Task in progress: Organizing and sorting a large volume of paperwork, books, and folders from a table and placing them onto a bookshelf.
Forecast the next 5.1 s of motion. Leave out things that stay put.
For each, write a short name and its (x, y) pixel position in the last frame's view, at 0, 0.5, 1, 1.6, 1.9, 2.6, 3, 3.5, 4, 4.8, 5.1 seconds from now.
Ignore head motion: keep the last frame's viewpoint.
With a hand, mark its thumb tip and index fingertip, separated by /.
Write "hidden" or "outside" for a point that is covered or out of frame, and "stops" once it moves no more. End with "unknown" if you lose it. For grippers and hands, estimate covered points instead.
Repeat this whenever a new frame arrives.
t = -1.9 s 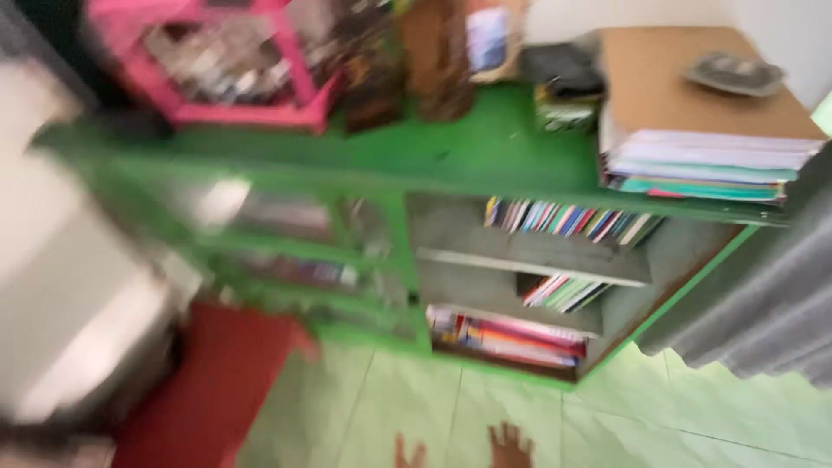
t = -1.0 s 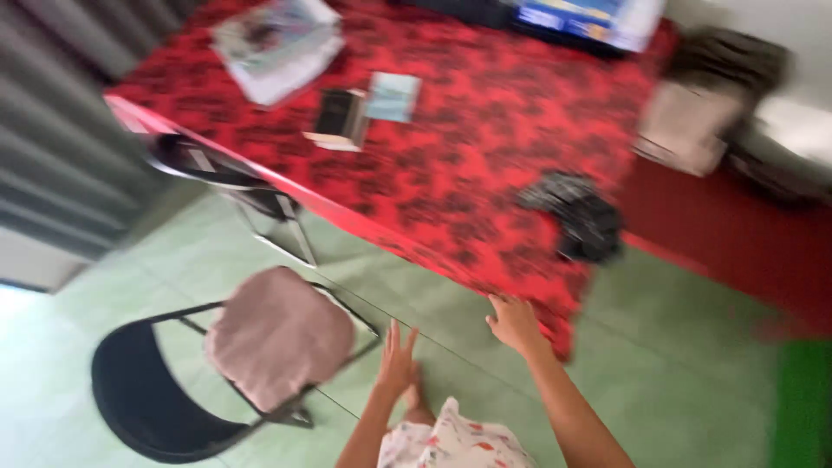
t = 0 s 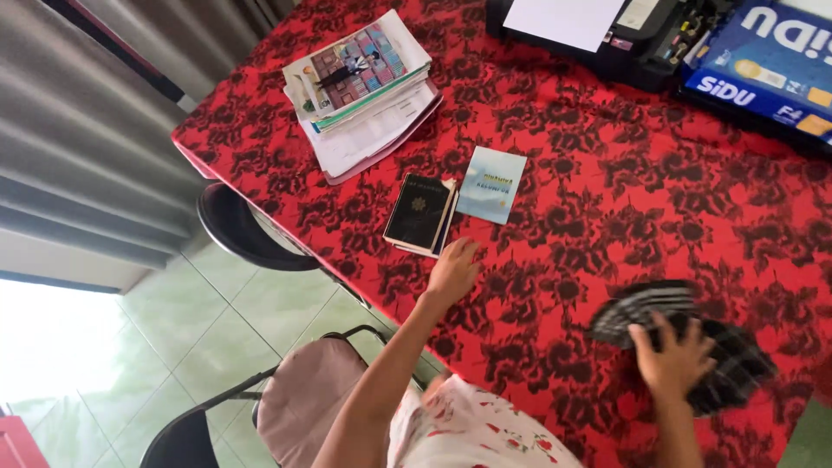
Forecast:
black plaid cloth: (682, 341) (645, 309) (567, 276) (623, 300) (667, 325) (567, 311) (675, 301) (675, 286) stops
light blue book: (491, 185) (496, 185) (514, 282) (534, 281) (549, 284) (555, 292) (540, 272) (540, 267) (534, 271) (498, 278) (526, 272)
pair of thick dark books: (421, 213) (421, 213) (421, 213) (421, 213) (421, 213) (421, 213) (421, 213) (421, 213) (432, 216) (462, 236) (482, 249)
left hand: (479, 269)/(477, 250) (511, 271)/(506, 229) (492, 333)/(506, 308) (497, 317)/(508, 293) (507, 306)/(515, 295) (494, 315)/(496, 320) (503, 293)/(511, 285) (459, 228)/(463, 217) (431, 222)/(426, 211) (459, 241)/(455, 212) (472, 256)/(484, 229)
right hand: (635, 331)/(665, 311) (621, 306)/(623, 289) (535, 291)/(537, 266) (577, 293)/(594, 268) (686, 329)/(695, 311) (510, 318)/(518, 287) (625, 286)/(640, 269) (565, 278)/(569, 279) (550, 285)/(566, 275) (515, 290)/(527, 282) (525, 279)/(534, 274)

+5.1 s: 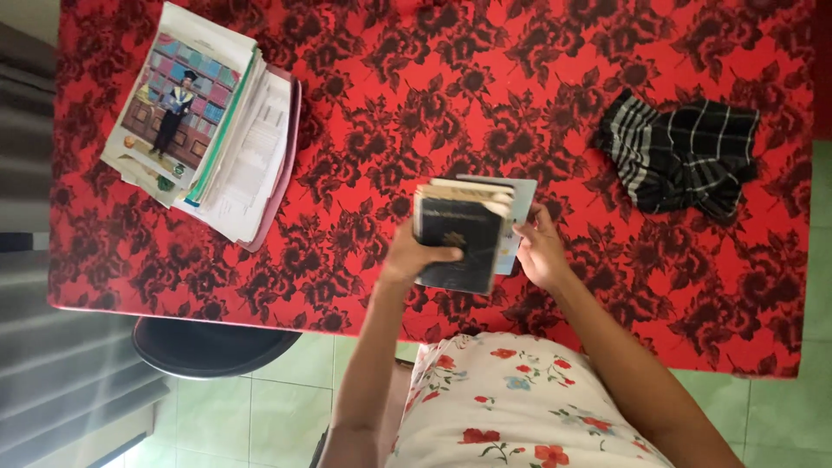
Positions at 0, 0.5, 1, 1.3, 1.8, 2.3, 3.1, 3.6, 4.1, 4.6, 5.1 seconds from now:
light blue book: (515, 218) (504, 195) (525, 215) (583, 232) (609, 242) (693, 352) outside outside outside outside hidden
pair of thick dark books: (460, 237) (496, 221) (519, 237) (573, 253) (597, 264) (638, 341) outside outside outside outside outside
left hand: (457, 253)/(448, 214) (494, 250)/(458, 194) (511, 261)/(501, 215) (558, 271)/(552, 221) (569, 281)/(573, 234) (594, 324)/(637, 322) outside outside outside outside outside
right hand: (517, 224)/(522, 211) (499, 253)/(517, 203) (514, 264)/(547, 222) (565, 273)/(605, 234) (588, 283)/(627, 250) (702, 382)/(694, 372) outside outside outside outside unknown

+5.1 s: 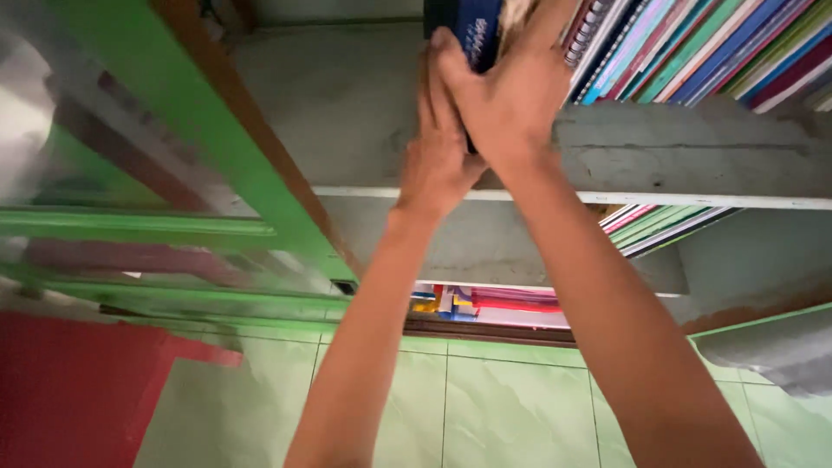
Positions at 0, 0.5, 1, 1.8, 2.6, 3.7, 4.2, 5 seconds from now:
pair of thick dark books: (478, 32) outside outside outside stops
left hand: (495, 143)/(434, 48) (470, 91)/outside (437, 72)/outside (442, 32)/outside (515, 74)/(561, 42) (535, 204)/(508, 158) (528, 116)/(527, 118) (518, 275)/(524, 257)
right hand: (450, 40)/outside (483, 90)/(495, 100) (477, 99)/(484, 119) (489, 115)/(495, 132) (619, 50)/outside (619, 174)/(674, 150) (563, 98)/(567, 97) (530, 265)/(535, 217)

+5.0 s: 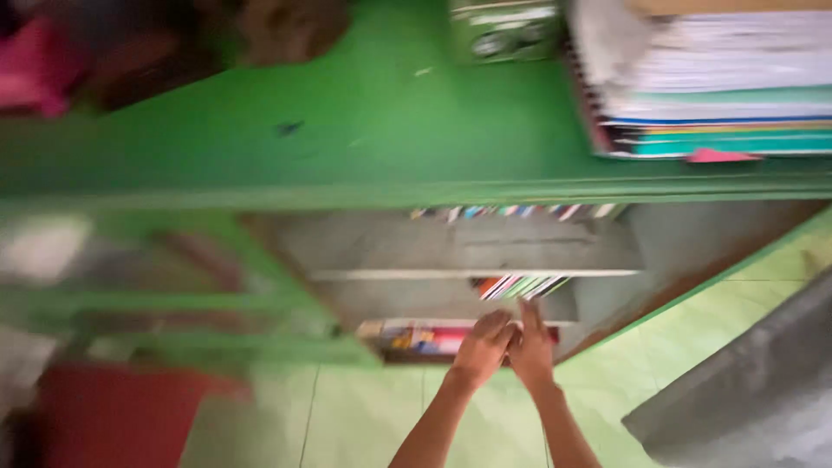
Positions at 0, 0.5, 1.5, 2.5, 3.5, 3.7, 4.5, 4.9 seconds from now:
left hand: (504, 340)/(510, 327) outside outside outside unknown
right hand: (514, 332)/(522, 298) outside outside unknown

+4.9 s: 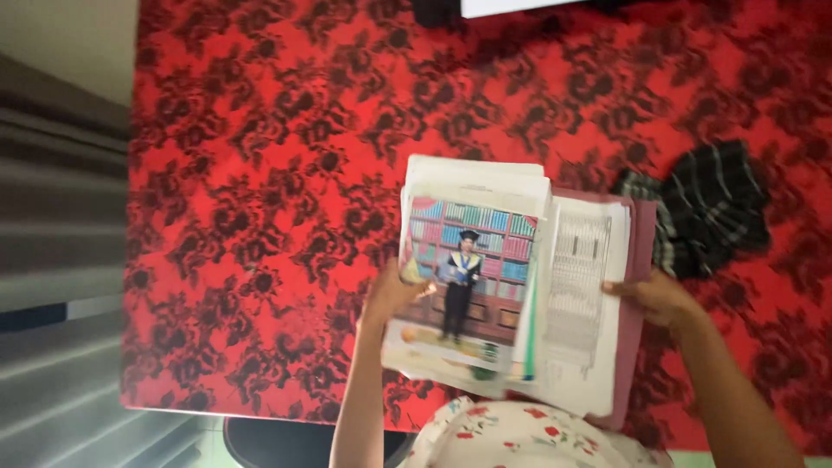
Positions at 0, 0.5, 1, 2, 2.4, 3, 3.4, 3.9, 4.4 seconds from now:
black plaid cloth: (702, 208) (815, 180) (820, 223) stops
stack of papers and folders: (520, 286) (560, 306) (543, 326) stops
graduate photo with bookshelf backdrop: (463, 283) (509, 315) (562, 378) (577, 295) (561, 309) (792, 358) (727, 306) (657, 316) (635, 329)
pale portrait photo with plant: hidden hidden (571, 310) (563, 377) (546, 381) (731, 281) (764, 204) (649, 177) (593, 209)
large group photo: hidden hidden (501, 270) (472, 270) (467, 263) (655, 280) (632, 215) (614, 384) (514, 261)
small family photo: hidden hidden hidden hidden hidden (516, 311) (497, 293) (506, 286) (532, 275)
left hand: (433, 289)/(393, 256) (471, 278)/(452, 224) (513, 322)/(520, 317) (466, 312)/(440, 294) (489, 317)/(460, 292) (630, 344)/(616, 293) (472, 301)/(425, 272) (470, 291)/(462, 273) (548, 306)/(538, 291)
right hand: (602, 284)/(596, 267) (713, 209)/(746, 187) (581, 322)/(601, 287) (607, 272)/(609, 254) (591, 284)/(597, 267) (798, 326)/(825, 313) (744, 323)/(762, 311) (655, 306)/(650, 280) (658, 315)/(678, 268)

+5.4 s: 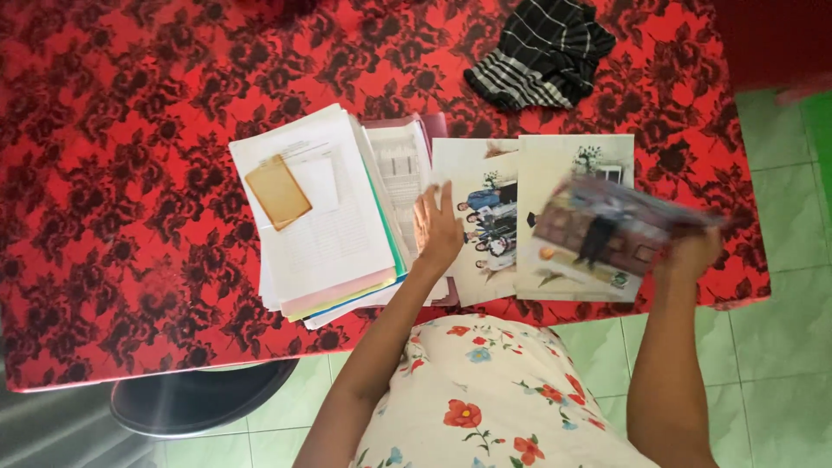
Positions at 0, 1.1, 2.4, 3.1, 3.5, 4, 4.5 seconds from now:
graduate photo with bookshelf backdrop: (618, 234) (575, 255) (598, 217) (516, 221) (550, 211) (684, 212) (552, 226)
pale portrait photo with plant: (572, 189) (593, 178) (658, 141) (517, 146) (508, 154) (582, 209) (582, 209)
large group photo: (484, 218) (476, 236) (540, 168) (446, 223) (438, 201) (503, 171) (557, 149)
small family photo: (438, 169) (439, 162) (451, 214) (440, 281) (401, 132) (494, 61) hidden
left hand: (459, 220)/(445, 182) (485, 235)/(479, 197) (413, 204)/(390, 192) (453, 212)/(446, 202) (409, 195)/(390, 183) (426, 168)/(414, 155) (479, 206)/(471, 189)
right hand: (691, 212)/(689, 200) (608, 241)/(611, 212) (644, 227)/(652, 197) (542, 209)/(557, 181) (584, 201)/(603, 180) (704, 218)/(711, 181) (591, 203)/(610, 189)

